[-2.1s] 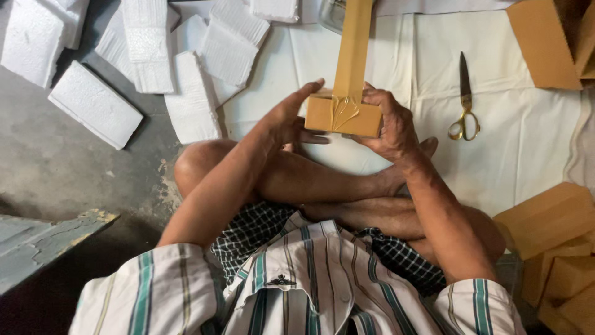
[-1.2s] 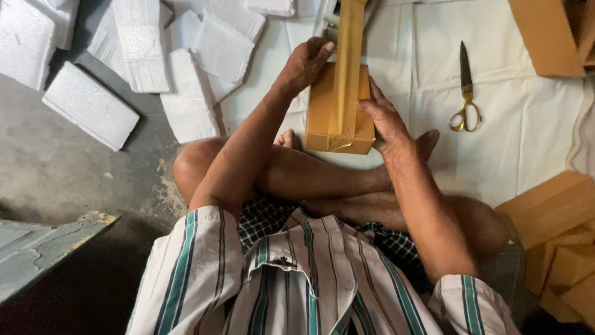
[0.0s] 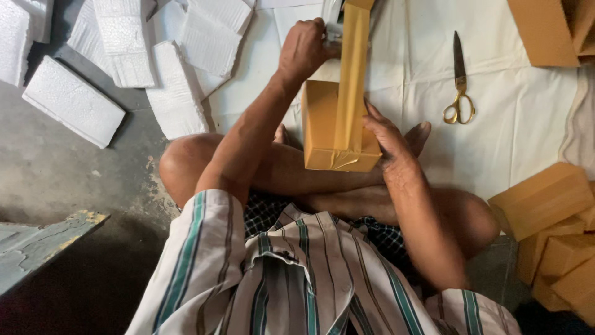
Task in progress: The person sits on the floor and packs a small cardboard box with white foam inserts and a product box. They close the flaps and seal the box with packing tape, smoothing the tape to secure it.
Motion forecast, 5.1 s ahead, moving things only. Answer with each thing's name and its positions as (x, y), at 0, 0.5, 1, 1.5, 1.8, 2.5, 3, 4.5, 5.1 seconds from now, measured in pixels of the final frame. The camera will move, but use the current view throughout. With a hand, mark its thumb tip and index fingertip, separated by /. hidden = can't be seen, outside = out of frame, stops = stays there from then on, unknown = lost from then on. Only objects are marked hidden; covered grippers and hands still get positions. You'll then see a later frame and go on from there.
small brown cardboard box: (339, 127) (350, 122) (353, 130) (351, 124) (351, 123) (355, 121) (356, 120) (354, 128) (357, 126)
grey tape dispenser: (348, 26) (358, 24) (365, 46) stops
strip of brown packing tape: (351, 82) (360, 83) (359, 88) (358, 96) (358, 100) (359, 105) stops
left hand: (339, 48)/(320, 35) (350, 40)/(336, 29) (329, 53)/(314, 63) (337, 73)/(337, 80) (333, 69)/(340, 78) (333, 68)/(343, 75) (331, 67)/(344, 73) (338, 75)/(344, 78) (339, 71)/(346, 79)
right hand: (361, 117)/(358, 94) (372, 119)/(371, 93) (371, 129)/(379, 103) (382, 123)/(379, 98) (389, 119)/(382, 98) (390, 118)/(386, 96) (391, 117)/(387, 94) (322, 124)/(363, 78) (333, 164)/(400, 105)

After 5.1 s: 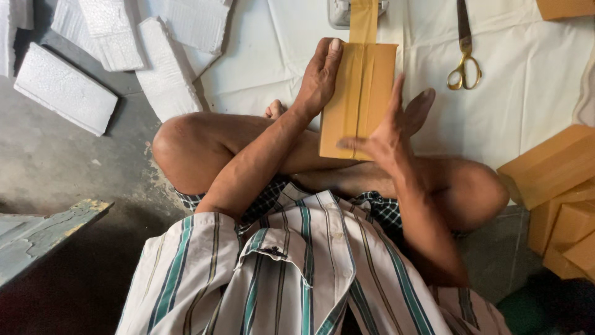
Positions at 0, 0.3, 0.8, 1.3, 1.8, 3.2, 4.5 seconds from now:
small brown cardboard box: (359, 101) (358, 102) (358, 107) (357, 110) (358, 118) (357, 128) (360, 105)
strip of brown packing tape: (359, 82) (360, 81) (360, 80) (361, 82) (359, 87) (354, 115) (354, 100)
left hand: (336, 41)/(345, 50) (336, 45)/(346, 51) (325, 16)/(361, 36) (341, 10)/(366, 16) (364, 17)/(359, 38) (354, 50)/(340, 61) (367, 70)/(358, 76)
right hand: (336, 143)/(405, 74) (346, 69)/(426, 19) (356, 68)/(369, 59) (356, 73)/(368, 59) (353, 80)/(367, 65) (341, 98)/(362, 83) (340, 117)/(382, 86)

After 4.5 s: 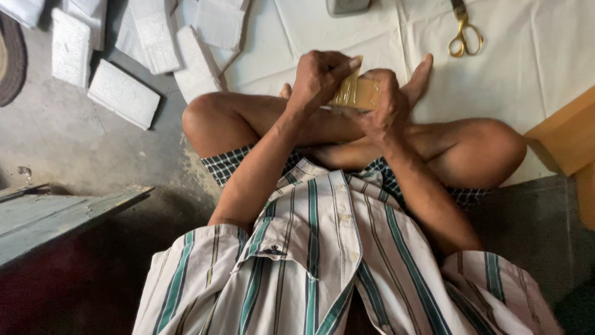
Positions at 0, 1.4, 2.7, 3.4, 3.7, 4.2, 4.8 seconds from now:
small brown cardboard box: (355, 95) (354, 116) (363, 120) (350, 108) (351, 119) (348, 125) (349, 134)
strip of brown packing tape: (349, 90) (354, 121) (364, 116) (350, 113) (350, 122) (348, 127) (348, 137)
left hand: (357, 59)/(352, 65) (353, 94)/(334, 80) (339, 163)/(348, 131) (305, 107)/(293, 88) (297, 92)/(300, 85) (302, 96)/(310, 101) (316, 97)/(311, 102)
right hand: (334, 109)/(375, 73) (349, 127)/(378, 102) (379, 126)/(372, 112) (422, 116)/(406, 88) (418, 92)/(403, 83) (402, 101)/(389, 81) (389, 101)/(383, 109)

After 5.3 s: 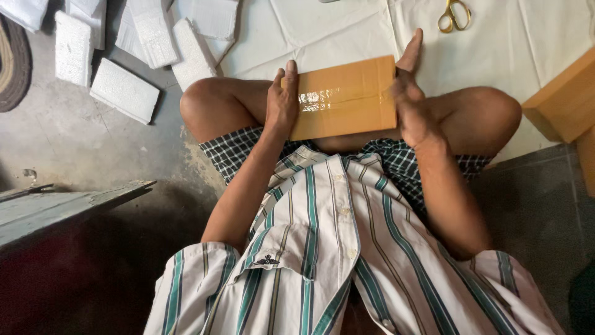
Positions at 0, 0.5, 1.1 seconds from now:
small brown cardboard box: (344, 98) (338, 105) (317, 99)
left hand: (294, 66)/(282, 70) (314, 112)/(297, 84) (275, 93)/(307, 82)
right hand: (399, 86)/(401, 44) (377, 101)/(382, 80) (336, 148)/(349, 121)

